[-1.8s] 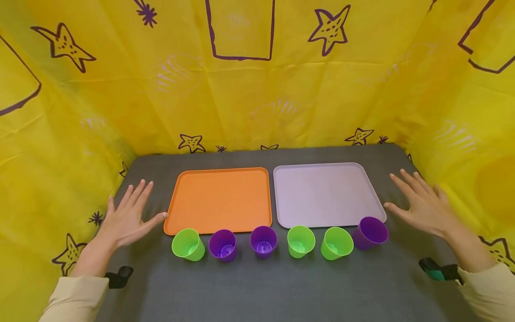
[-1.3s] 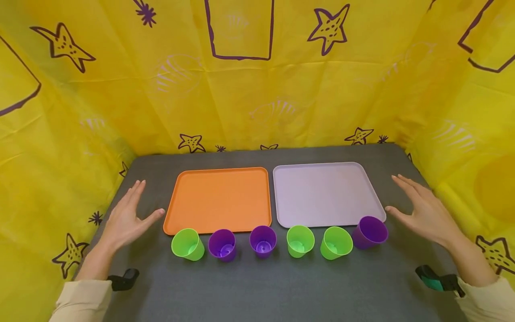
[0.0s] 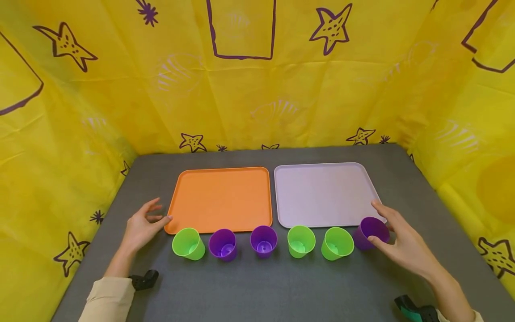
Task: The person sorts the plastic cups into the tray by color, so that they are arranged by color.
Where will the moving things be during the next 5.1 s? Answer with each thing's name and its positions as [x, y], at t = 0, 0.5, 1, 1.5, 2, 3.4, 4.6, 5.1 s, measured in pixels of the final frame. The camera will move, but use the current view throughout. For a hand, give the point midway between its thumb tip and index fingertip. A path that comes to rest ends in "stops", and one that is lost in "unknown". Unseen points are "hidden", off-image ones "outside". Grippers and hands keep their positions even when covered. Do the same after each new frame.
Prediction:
purple plastic cup: [372, 233] [372, 233] [372, 232] [373, 232] [370, 219] [292, 169] [219, 177] [207, 181]
left hand: [159, 208] [164, 214] [164, 218] stops
right hand: [370, 224] [370, 228] [369, 230] [369, 230] [367, 217] [285, 168] [211, 174] [198, 178]

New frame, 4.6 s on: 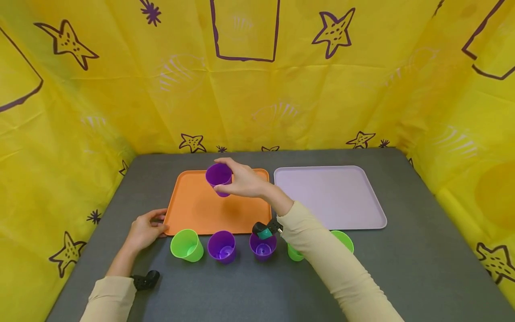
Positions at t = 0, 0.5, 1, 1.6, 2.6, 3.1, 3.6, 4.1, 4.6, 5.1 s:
purple plastic cup: [220, 178] [207, 182] [197, 186] [186, 189] stops
right hand: [211, 175] [198, 179] [189, 182] [180, 186] [177, 179] [181, 188] [201, 203] [211, 227] [214, 242] [213, 248]

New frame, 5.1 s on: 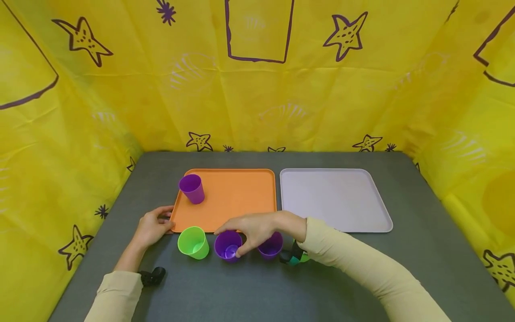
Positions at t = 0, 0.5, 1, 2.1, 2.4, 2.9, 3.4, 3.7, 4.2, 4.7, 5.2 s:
purple plastic cup: [229, 245] [229, 245] [226, 235] [220, 199] [220, 194] [224, 190] stops
right hand: [221, 246] [221, 247] [218, 236] [213, 198] [212, 191] [217, 186] [217, 184] [218, 182] [222, 180] [226, 193] [240, 216]

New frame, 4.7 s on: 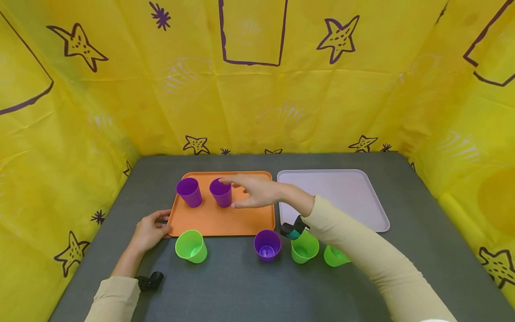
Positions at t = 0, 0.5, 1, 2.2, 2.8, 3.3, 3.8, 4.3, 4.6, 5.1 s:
purple plastic cup: [267, 245] [267, 245] [267, 245] [265, 244] [260, 220] [257, 199] [255, 193] stops
right hand: [222, 195] [237, 218] [254, 234] [258, 244] [254, 219] [251, 198] [249, 189] [249, 187] [249, 187] [255, 180]

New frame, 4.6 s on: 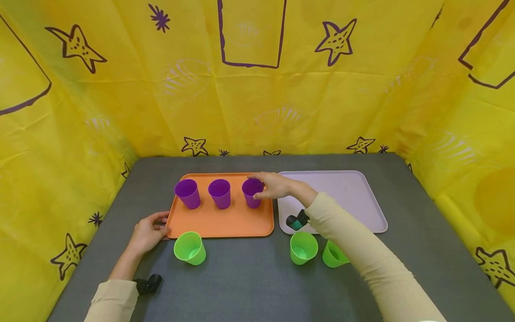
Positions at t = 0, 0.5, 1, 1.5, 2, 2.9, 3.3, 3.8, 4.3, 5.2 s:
left hand: [165, 222] [165, 222] [165, 222] [166, 222] [165, 223] [165, 223] [166, 222] [165, 223] [165, 223] [157, 214]
right hand: [248, 188] [254, 182] [271, 180] [304, 174] [345, 173] [386, 196] [386, 208] [383, 215] stops

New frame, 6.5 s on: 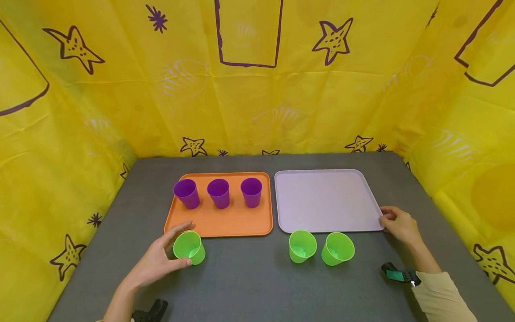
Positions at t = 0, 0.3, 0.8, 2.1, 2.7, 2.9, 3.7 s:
green plastic cup: [189, 247] [189, 247] [189, 247] [223, 219] [257, 209] [269, 204] [290, 192]
left hand: [187, 244] [188, 246] [189, 246] [225, 220] [260, 210] [272, 206] [295, 190]

